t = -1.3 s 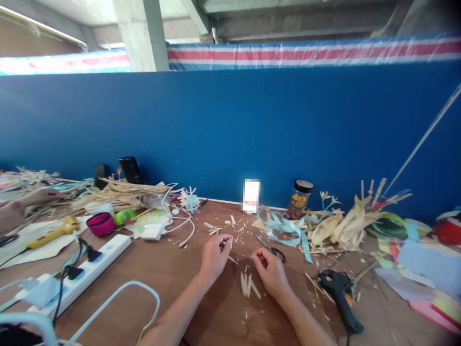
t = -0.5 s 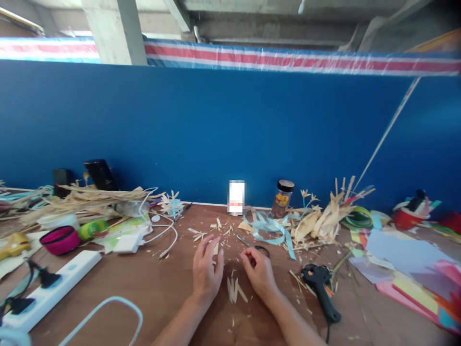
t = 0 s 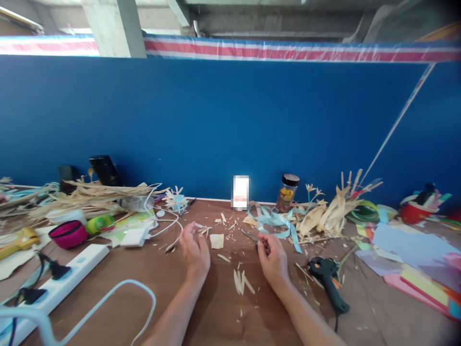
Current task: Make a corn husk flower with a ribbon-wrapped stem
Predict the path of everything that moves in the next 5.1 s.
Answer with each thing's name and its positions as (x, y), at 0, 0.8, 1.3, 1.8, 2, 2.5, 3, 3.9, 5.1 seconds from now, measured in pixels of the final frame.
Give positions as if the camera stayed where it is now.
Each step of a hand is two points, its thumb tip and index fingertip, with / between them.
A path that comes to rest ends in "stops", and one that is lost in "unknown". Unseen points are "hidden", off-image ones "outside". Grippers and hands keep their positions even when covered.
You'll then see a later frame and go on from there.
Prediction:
left hand: (200, 235)/(195, 222) (242, 267)/(244, 268) (242, 270)/(243, 271) (242, 271)/(243, 271) (242, 270)/(243, 271) (242, 267)/(243, 270) (237, 256)/(240, 261) (221, 250)/(222, 247) (200, 233)/(193, 222)
right hand: (261, 243)/(259, 238) (257, 247)/(253, 244) (252, 253)/(249, 254) (252, 253)/(249, 254) (252, 253)/(249, 254) (252, 252)/(249, 253) (255, 248)/(251, 249) (289, 227)/(286, 223) (228, 248)/(226, 250)

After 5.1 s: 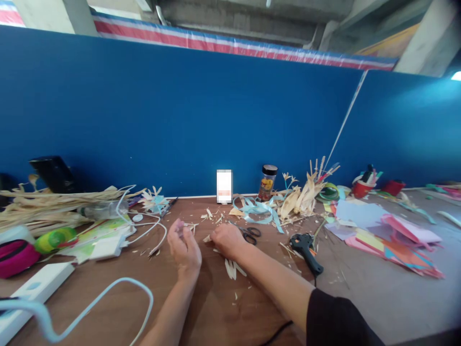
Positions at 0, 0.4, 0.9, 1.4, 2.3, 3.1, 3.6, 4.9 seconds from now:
square corn husk piece: (208, 238) (215, 229) (216, 236) (223, 240) (229, 246) (225, 244) (225, 238) (230, 221)
left hand: (188, 229)/(178, 219) (217, 232)/(217, 228) (210, 231)/(213, 233) (215, 234)/(219, 236) (223, 238)/(226, 243) (218, 235)/(224, 236) (215, 237)/(221, 235) (241, 257)/(239, 257)
right hand: (217, 240)/(216, 243) (217, 231)/(214, 233) (220, 235)/(218, 243) (246, 220)/(244, 211) (258, 191)/(257, 191) (226, 231)/(225, 233) (230, 229)/(228, 233) (217, 212)/(214, 213)

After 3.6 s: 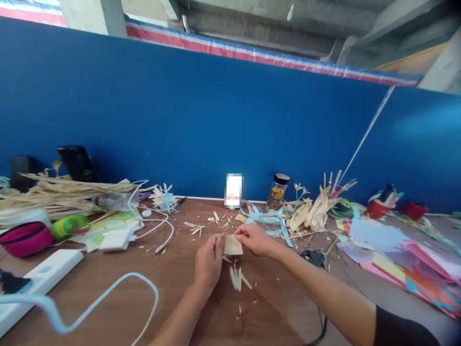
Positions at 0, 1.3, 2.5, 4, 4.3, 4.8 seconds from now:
square corn husk piece: (233, 245) (239, 227) hidden (240, 225) stops
left hand: (224, 242)/(229, 241) (249, 267)/(247, 267) (229, 247)/(235, 239) stops
right hand: (239, 236)/(236, 239) (226, 216)/(222, 216) (221, 223)/(218, 225) (293, 213)/(291, 215) (338, 230)/(334, 231) (356, 235)/(349, 235)

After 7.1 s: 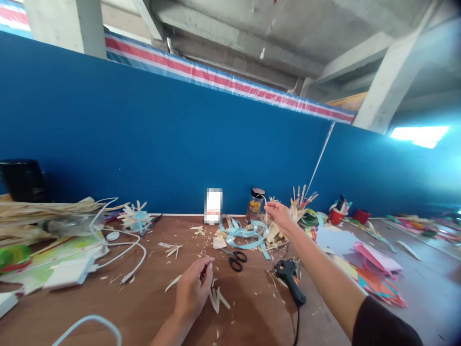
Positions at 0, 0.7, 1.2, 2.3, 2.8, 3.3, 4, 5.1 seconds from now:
long narrow corn husk strip: (266, 210) (211, 258) (207, 260) (205, 262) (206, 264) stops
left hand: (210, 268)/(214, 260) (212, 261)/(215, 264) (209, 261)/(212, 257) (205, 259)/(206, 259) (205, 259)/(207, 259) (207, 260)/(210, 260) (210, 262)/(209, 261) (207, 259)/(208, 272)
right hand: (264, 207)/(266, 206) (221, 250)/(219, 252) (211, 265)/(213, 273) (213, 263)/(211, 275) (216, 259)/(208, 270) (212, 264)/(208, 274) (209, 269)/(209, 273) (211, 268)/(211, 274)

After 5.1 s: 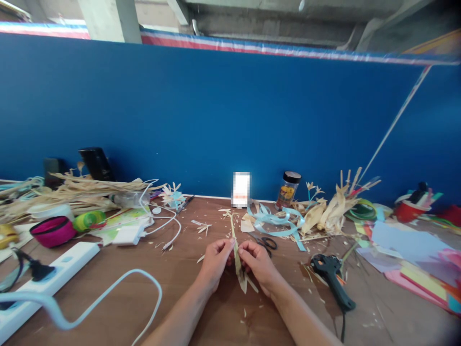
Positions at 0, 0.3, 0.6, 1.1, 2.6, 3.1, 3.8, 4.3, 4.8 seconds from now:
long narrow corn husk strip: (236, 247) (237, 248) (236, 248) (237, 248) (225, 236) (225, 236) (225, 237) (233, 235) (233, 235)
left hand: (234, 240)/(236, 253) (237, 244)/(238, 249) (238, 244)/(237, 251) (239, 245)/(239, 251) (226, 235)/(226, 238) (227, 236)/(227, 237) (224, 235)/(224, 235) (233, 241)/(230, 234) (235, 243)/(231, 235)
right hand: (238, 249)/(239, 255) (239, 247)/(240, 253) (240, 247)/(241, 253) (240, 248)/(242, 255) (247, 248)/(248, 255) (244, 247)/(239, 245) (237, 250)/(238, 256) (238, 249)/(238, 254) (239, 246)/(239, 251)

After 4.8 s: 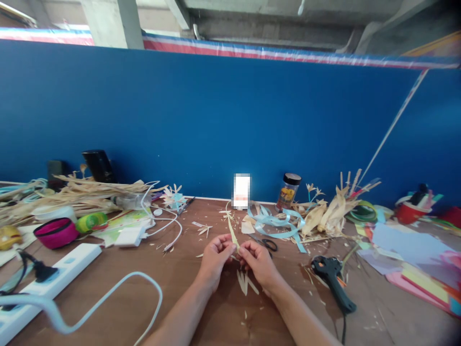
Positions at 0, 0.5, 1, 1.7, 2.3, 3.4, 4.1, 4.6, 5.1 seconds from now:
long narrow corn husk strip: (233, 236) (232, 237) (227, 239) (231, 243) (230, 241) (225, 241) stops
left hand: (236, 245)/(232, 237) (233, 243)/(232, 241) (231, 241)/(228, 244) (233, 243)/(232, 244) (237, 245)/(241, 240) (236, 247)/(230, 255) (235, 242)/(240, 241) (233, 243)/(228, 253) (235, 244)/(229, 251)
right hand: (240, 248)/(240, 252) (239, 248)/(240, 255) (237, 253)/(240, 259) (237, 252)/(239, 257) (240, 248)/(242, 258) (234, 256)/(237, 255) (242, 246)/(238, 256) (236, 254)/(237, 259) (235, 258)/(241, 259)

